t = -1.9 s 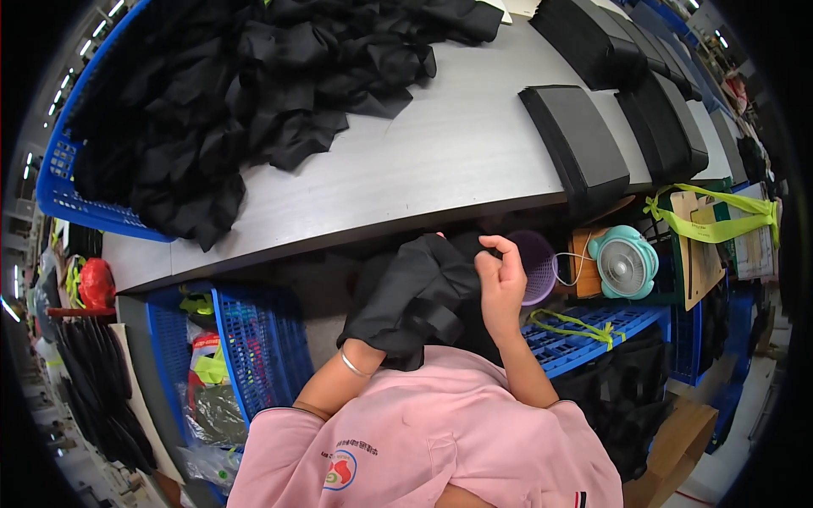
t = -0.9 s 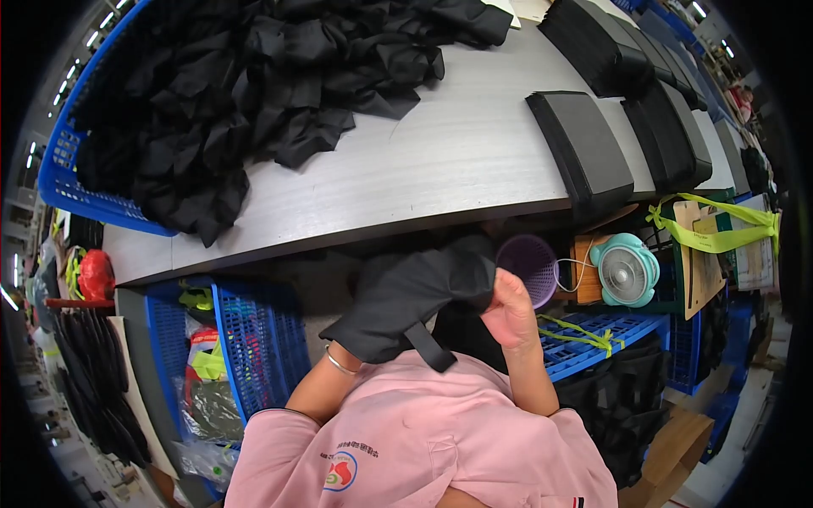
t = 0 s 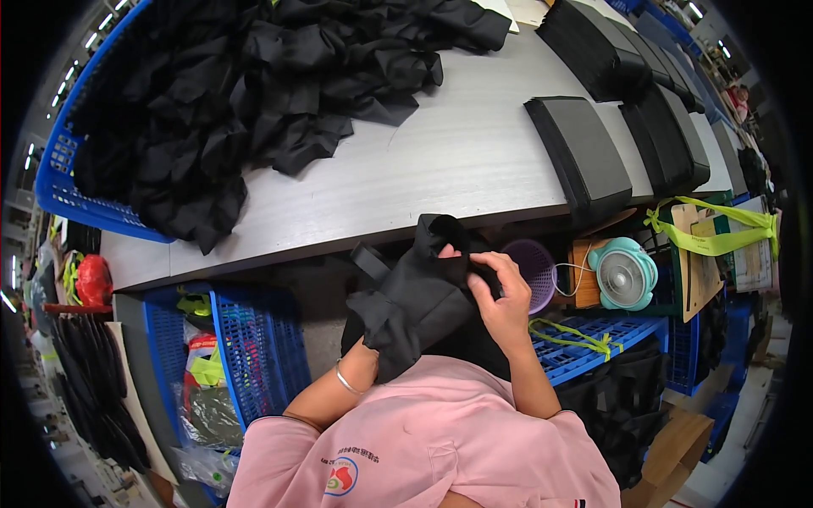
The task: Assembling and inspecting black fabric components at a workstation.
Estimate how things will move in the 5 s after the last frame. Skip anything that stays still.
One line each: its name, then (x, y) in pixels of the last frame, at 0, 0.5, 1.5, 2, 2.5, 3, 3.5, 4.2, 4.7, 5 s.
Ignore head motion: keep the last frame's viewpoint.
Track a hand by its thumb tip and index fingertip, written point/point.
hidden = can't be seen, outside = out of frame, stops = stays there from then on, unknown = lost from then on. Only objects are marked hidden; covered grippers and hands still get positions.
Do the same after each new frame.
black fabric sleeve with strap loop: (413, 295) (421, 265) (455, 181) (470, 181) (461, 169) (458, 147) stops
left hand: (444, 278)/(452, 256) (404, 251)/(423, 239) (410, 178)/(419, 173) (429, 175)/(451, 176) (420, 193)/(410, 166) (411, 197)/(401, 151) (422, 178)/(398, 149) (434, 240)/(412, 207) (469, 265)/(459, 236) (481, 270)/(473, 246)
right hand: (477, 274)/(479, 260) (487, 278)/(497, 282) (479, 223)/(470, 211) (511, 215)/(493, 201) (487, 206)/(494, 201) (497, 199)/(512, 187) (573, 169)/(589, 159) (577, 160)/(587, 160) (578, 163)/(587, 163) (579, 170)/(585, 170)

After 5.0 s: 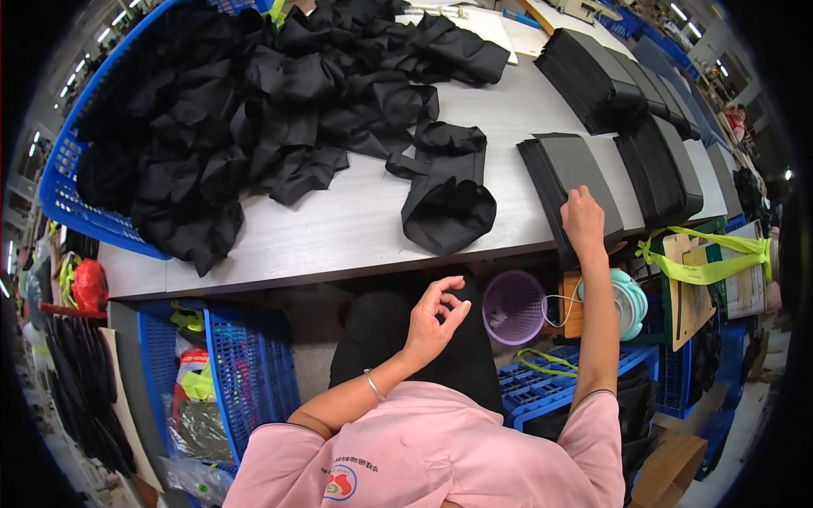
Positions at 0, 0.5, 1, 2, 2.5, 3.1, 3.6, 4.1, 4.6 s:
black fabric sleeve with strap loop: (447, 184) (447, 184) (447, 184) (447, 184) (447, 184) (485, 219) (485, 226) (473, 240) (465, 241)
dark gray rectangular insert sheet: (582, 178) (576, 177) (588, 180) (401, 291) (461, 293) hidden hidden hidden hidden
left hand: (466, 305)/(459, 282) (475, 317)/(480, 298) (485, 332)/(490, 318) (414, 312)/(433, 284) (418, 255)/(415, 233) (480, 310)/(510, 309) (451, 316)/(444, 265) (448, 304)/(467, 267) (448, 309)/(464, 270)
right hand: (568, 205)/(574, 205) (583, 207)/(589, 197) (592, 209)/(595, 214) (453, 339)/(459, 336) (476, 327)/(486, 302) (467, 282)/(472, 280) (491, 258)/(484, 240) (491, 276)/(476, 258) (480, 271)/(469, 254)

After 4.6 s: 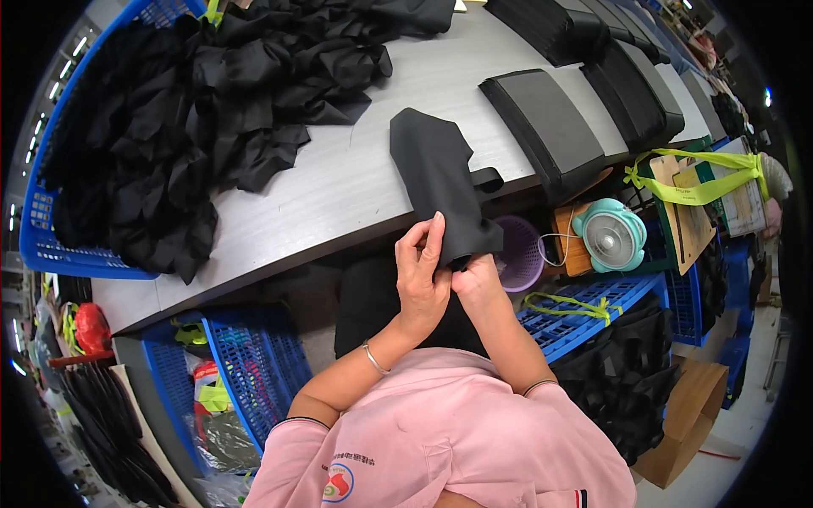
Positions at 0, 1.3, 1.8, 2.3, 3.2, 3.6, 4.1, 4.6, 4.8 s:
black fabric sleeve with strap loop: (442, 188) (438, 159) (433, 173) (432, 178) (431, 213) (428, 238) (428, 280) (544, 292) (545, 311)
left hand: (438, 262)/(444, 216) (432, 255)/(438, 261) (420, 272)/(426, 270) (438, 193)/(467, 175) (392, 243)/(365, 219) (395, 265)/(406, 255) (389, 275)/(398, 264) (505, 294)/(507, 290) (518, 286)/(526, 285)
right hand: (465, 217)/(450, 202) (418, 237)/(415, 223) (405, 239)/(416, 228) (419, 263)/(423, 254) (463, 269)/(461, 257) (482, 330)/(496, 265) (539, 345)/(543, 339) (524, 358)/(533, 326) (541, 359)/(547, 338)

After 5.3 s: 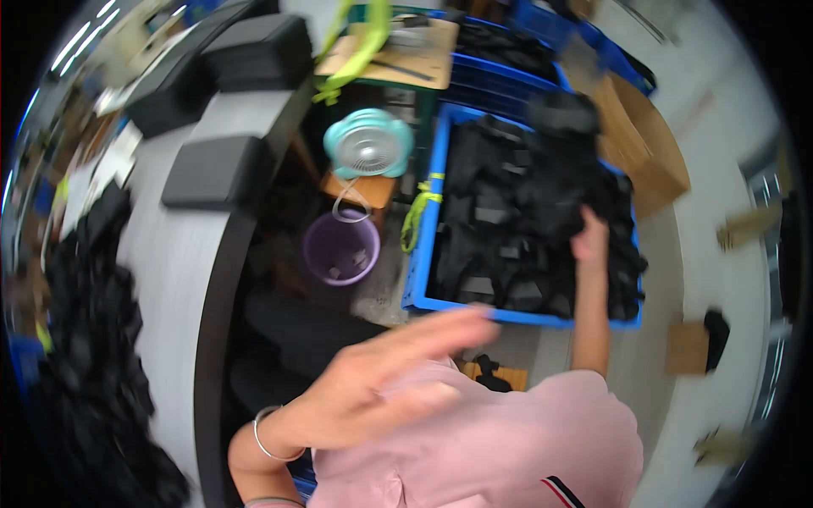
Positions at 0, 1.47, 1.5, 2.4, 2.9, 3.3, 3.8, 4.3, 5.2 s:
black fabric sleeve with strap loop: hidden (126, 289) (124, 288) (133, 269) (212, 289) (261, 295) (264, 333) (219, 280) (209, 351)
left hand: (453, 404)/(476, 325) (118, 285)/(118, 287) (115, 282)/(116, 284) (140, 277)/(138, 277) (263, 327)/(259, 326) (252, 335)/(237, 329) (210, 315)/(206, 311) (244, 335)/(237, 331) (170, 334)/(178, 332)
right hand: (582, 206)/(582, 193) (307, 293)/(288, 288) (296, 296)/(277, 292) (218, 325)/(202, 320) (226, 297)/(217, 289) (216, 278)/(214, 241) (239, 315)/(227, 284) (223, 293)/(209, 276) (240, 318)/(230, 284)

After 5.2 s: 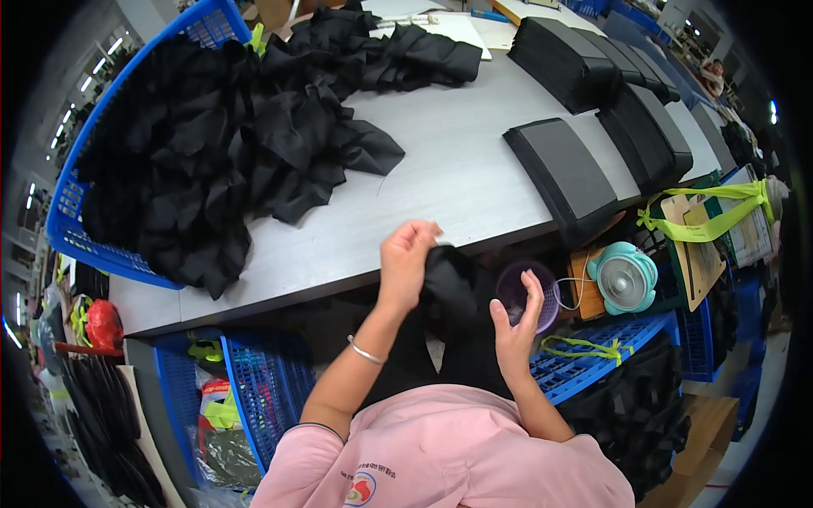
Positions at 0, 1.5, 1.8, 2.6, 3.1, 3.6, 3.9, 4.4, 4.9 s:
black fabric sleeve with strap loop: (451, 286) (412, 260) (411, 268) (436, 318) (436, 292) (439, 310) (433, 305) (424, 245) (450, 202)
left hand: (433, 227)/(440, 235) (429, 286)/(429, 257) (430, 283)/(417, 239) (417, 345)/(427, 328) (456, 306)/(456, 270) (448, 321)/(452, 293) (430, 318)/(444, 297) (380, 260)/(396, 248) (384, 241)/(389, 233)
right hand: (501, 300)/(529, 276) (461, 315)/(452, 307) (416, 361)/(424, 353) (503, 264)/(491, 273) (483, 285)/(501, 242) (504, 268)/(503, 249) (481, 281)/(487, 258) (501, 279)/(500, 276) (510, 218)/(504, 214)

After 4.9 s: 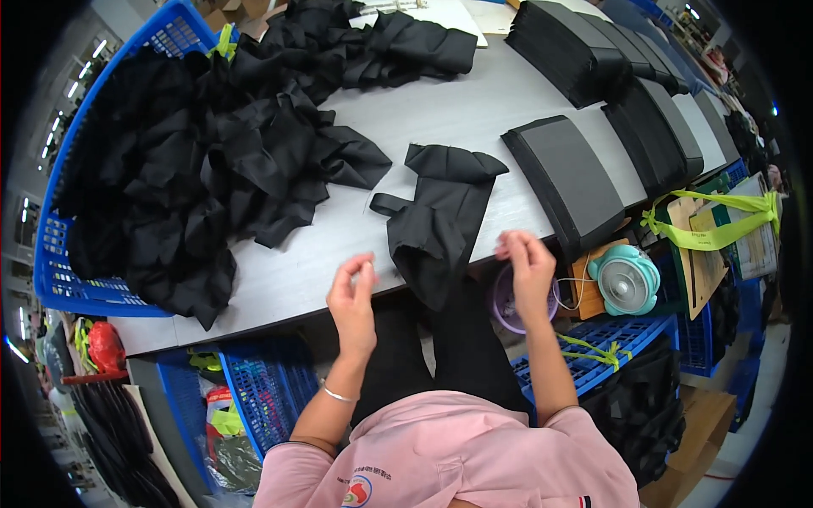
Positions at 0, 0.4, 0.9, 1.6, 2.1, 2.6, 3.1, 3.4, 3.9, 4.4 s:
black fabric sleeve with strap loop: (441, 218) (452, 217) (463, 216) (454, 189) (439, 183) (439, 178) (439, 188) stops
dark gray rectangular insert sheet: (572, 171) (572, 171) (572, 171) (572, 171) (572, 171) (572, 171) (572, 171) (591, 157) (424, 257) (412, 291)
left hand: (371, 267)/(376, 256) (393, 221)/(425, 218) (419, 227)/(448, 225) (410, 235)/(403, 221) (411, 247)/(402, 229) (392, 246)/(385, 218) (395, 234)/(385, 219) (392, 242)/(378, 225) (435, 314)/(452, 261) (431, 302)/(442, 282)
right hand: (507, 236)/(500, 230) (474, 253)/(459, 240) (491, 261)/(482, 247) (506, 233)/(507, 227) (487, 230)/(489, 211) (500, 235)/(511, 194) (557, 189)/(573, 173) (578, 185)/(584, 172) (479, 325)/(462, 306) (462, 330)/(475, 325)

